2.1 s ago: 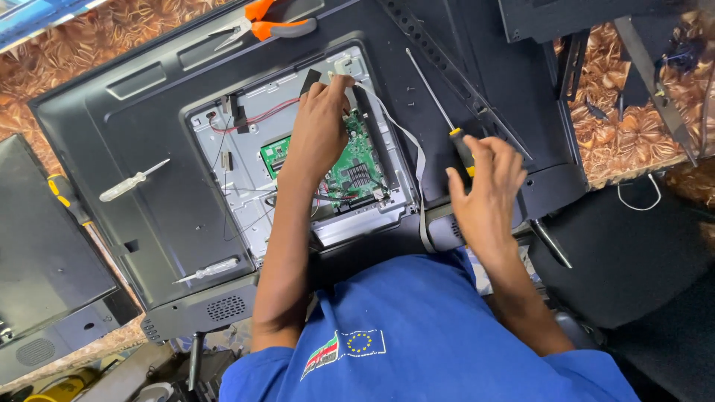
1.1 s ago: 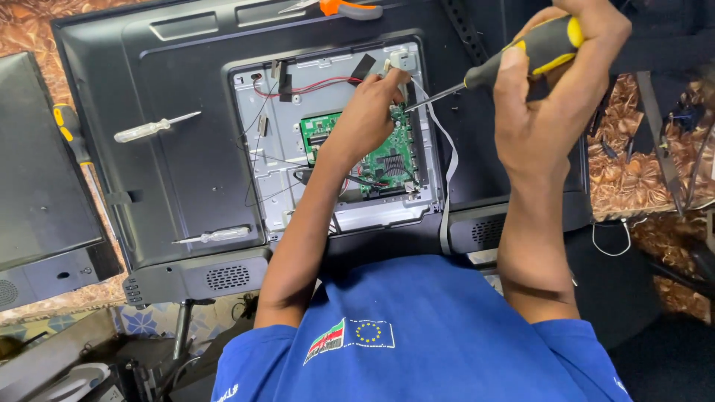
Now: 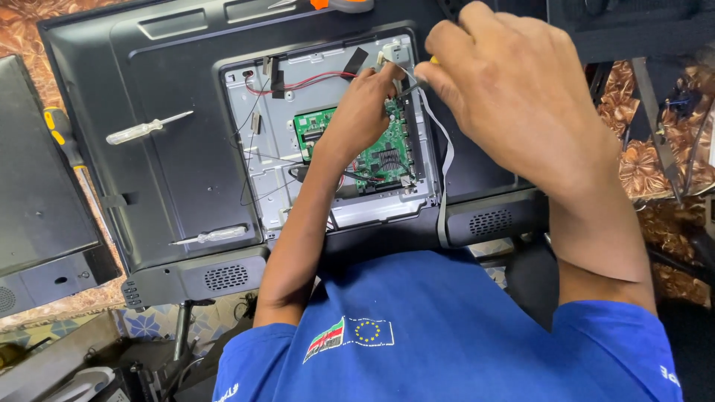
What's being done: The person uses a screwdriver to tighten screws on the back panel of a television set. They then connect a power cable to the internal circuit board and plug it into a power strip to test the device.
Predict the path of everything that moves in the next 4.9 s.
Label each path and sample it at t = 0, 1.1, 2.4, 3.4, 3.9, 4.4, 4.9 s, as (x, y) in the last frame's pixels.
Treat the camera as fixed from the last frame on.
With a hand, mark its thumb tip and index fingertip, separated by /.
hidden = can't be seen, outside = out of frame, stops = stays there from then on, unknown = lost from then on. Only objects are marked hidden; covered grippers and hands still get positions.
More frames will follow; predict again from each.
black and yellow screwdriver: (425, 80) (431, 62) (547, 129) (577, 156) (553, 139) (541, 144) (547, 147)
left hand: (366, 113)/(401, 84) (366, 115)/(400, 89) (369, 113)/(409, 101) (406, 146)/(408, 161) (420, 158)/(419, 166) (418, 165)/(419, 173) (405, 145)/(449, 139)
right hand: (424, 65)/(457, 64) (435, 61)/(430, 39) (607, 132)/(604, 117) (660, 166)/(649, 159) (589, 174)/(602, 171) (559, 177)/(573, 181) (568, 182)/(578, 186)

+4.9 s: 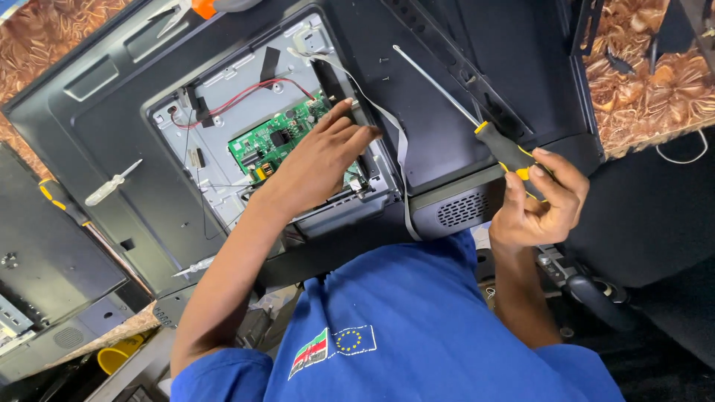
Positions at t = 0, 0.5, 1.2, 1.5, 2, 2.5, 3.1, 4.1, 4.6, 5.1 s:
left hand: (331, 154)/(378, 136) (357, 155)/(356, 167) (342, 158)/(368, 165) (347, 157)/(359, 169) (360, 162)/(356, 175) (365, 173)/(357, 184) (360, 168)/(355, 179) (365, 170)/(359, 180) (371, 159)/(363, 171) (370, 167)/(368, 177)
right hand: (514, 172)/(532, 172) (518, 173)/(537, 171) (523, 171)/(539, 170) (520, 175)/(538, 171) (517, 174)/(531, 166) (514, 175)/(530, 168) (524, 173)/(540, 168) (529, 168)/(543, 164) stops

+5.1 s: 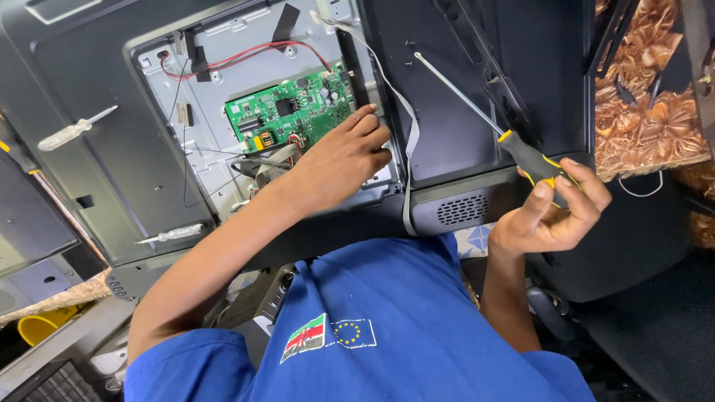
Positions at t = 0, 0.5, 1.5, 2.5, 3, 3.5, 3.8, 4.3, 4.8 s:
black and yellow screwdriver: (507, 137) (516, 132) (488, 120) (465, 111) (458, 119) stops
thin black wire with metal antenna tab: (184, 116) (184, 116) (184, 116) (188, 138) (198, 125) (209, 125) (216, 125) (179, 111) (175, 107)
left hand: (376, 158)/(371, 168) (376, 205)/(370, 208) (183, 195)/(201, 172) (162, 191)/(174, 177) (190, 173)/(175, 161) (195, 182)/(194, 170) (198, 189)/(200, 169) (188, 197)/(158, 161) (190, 198)/(152, 159)
right hand: (549, 184)/(558, 181) (546, 180)/(560, 181) (511, 158)/(522, 164) (473, 155)/(485, 132) (468, 146)/(471, 133) (462, 144)/(456, 133) (460, 143)/(453, 135) stops

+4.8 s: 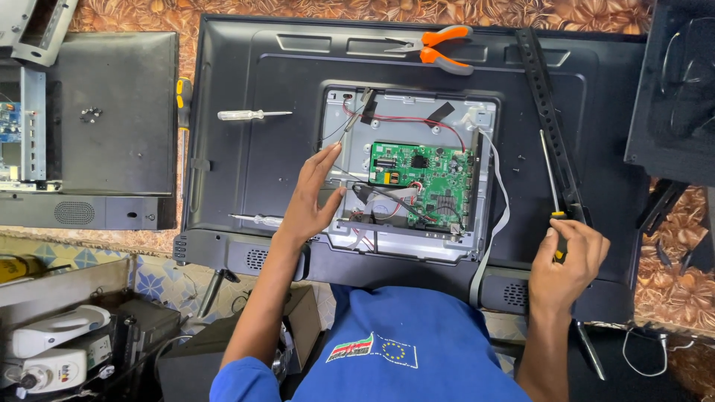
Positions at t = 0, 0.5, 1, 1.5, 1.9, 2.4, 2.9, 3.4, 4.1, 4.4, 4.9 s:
thin black wire with metal antenna tab: (350, 125) (351, 126) (351, 126) (352, 126) (345, 121) (357, 142) (356, 143) (373, 133) (398, 117) stops
left hand: (344, 187)/(339, 148) (345, 186)/(341, 149) (346, 187)/(341, 148) (349, 189)/(344, 148) (347, 187)/(338, 144) (328, 172)/(325, 146) (321, 172)/(322, 171) (346, 157)/(343, 158) (365, 133)/(372, 133) (342, 115)/(356, 107) (350, 118)/(357, 105)
right hand: (557, 230)/(554, 221) (557, 231)/(553, 221) (546, 232)/(543, 224) (519, 242)/(512, 237) (521, 241)/(514, 237) (522, 240)/(516, 237) (526, 242)/(518, 235) (527, 242)/(520, 235) (530, 238)/(522, 235) (533, 241)/(528, 232) (533, 240)/(527, 231)

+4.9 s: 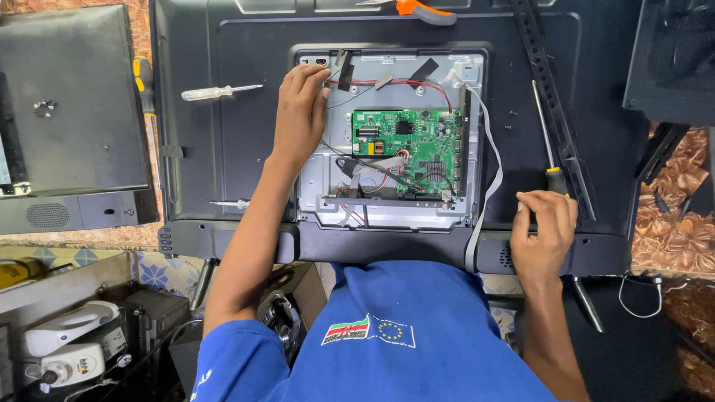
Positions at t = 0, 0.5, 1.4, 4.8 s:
left hand: (323, 89)/(330, 74) (334, 89)/(334, 75) (326, 90)/(335, 84) (314, 94)/(322, 99)
right hand: (526, 203)/(520, 194) (529, 200)/(524, 190) (530, 171)/(524, 161) unknown

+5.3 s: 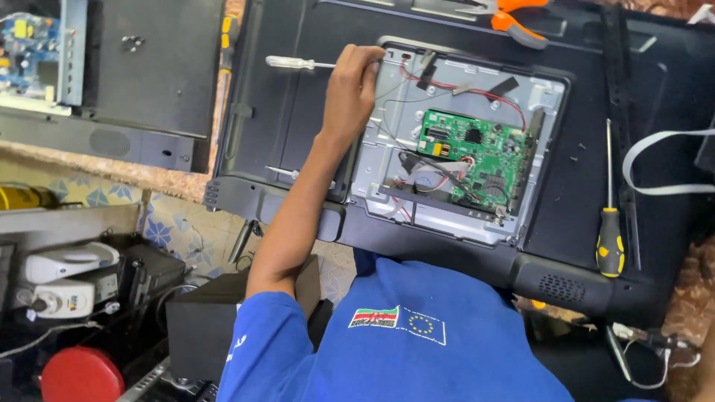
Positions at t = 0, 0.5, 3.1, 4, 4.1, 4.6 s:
black power cable with plug: hidden hidden outside (548, 243) (563, 236) (544, 234)
left hand: (372, 64)/(384, 58) (367, 138)/(379, 136) (555, 389)/(587, 266) (443, 260)/(467, 211) (394, 250)/(423, 236) (404, 124)/(420, 109)

